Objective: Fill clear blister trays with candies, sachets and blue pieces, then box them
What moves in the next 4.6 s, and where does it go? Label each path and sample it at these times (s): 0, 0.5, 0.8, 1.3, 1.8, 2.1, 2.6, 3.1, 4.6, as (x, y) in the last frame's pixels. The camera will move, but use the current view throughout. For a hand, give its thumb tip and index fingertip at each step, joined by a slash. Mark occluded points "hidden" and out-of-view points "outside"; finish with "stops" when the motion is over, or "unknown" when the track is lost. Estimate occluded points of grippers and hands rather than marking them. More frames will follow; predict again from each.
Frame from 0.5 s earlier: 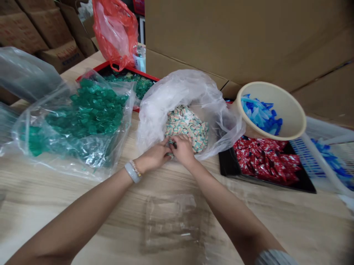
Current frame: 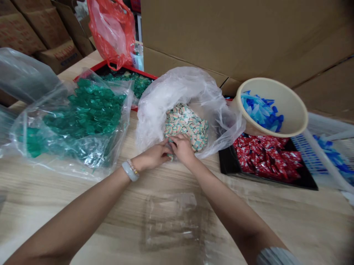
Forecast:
small green and white sachet: hidden (188, 195) (192, 202) hidden hidden hidden hidden (177, 199) (177, 199)
small green and white sachet: hidden (202, 145) (254, 185) (269, 200) (236, 189) (229, 186) (230, 185) (236, 189) hidden
left hand: (170, 158)/(173, 160) (189, 195)/(191, 191) (196, 209)/(198, 205) (193, 211)/(197, 207) (219, 202)/(220, 200) (219, 202)/(220, 196) (226, 197)/(229, 184) (192, 153)/(192, 147) (165, 134)/(166, 133)
right hand: (171, 143)/(168, 137) (198, 145)/(194, 143) (252, 185)/(246, 180) (268, 201)/(261, 196) (234, 190)/(230, 187) (231, 189)/(228, 184) (232, 188)/(228, 184) (233, 177)/(228, 179) (173, 134)/(169, 133)

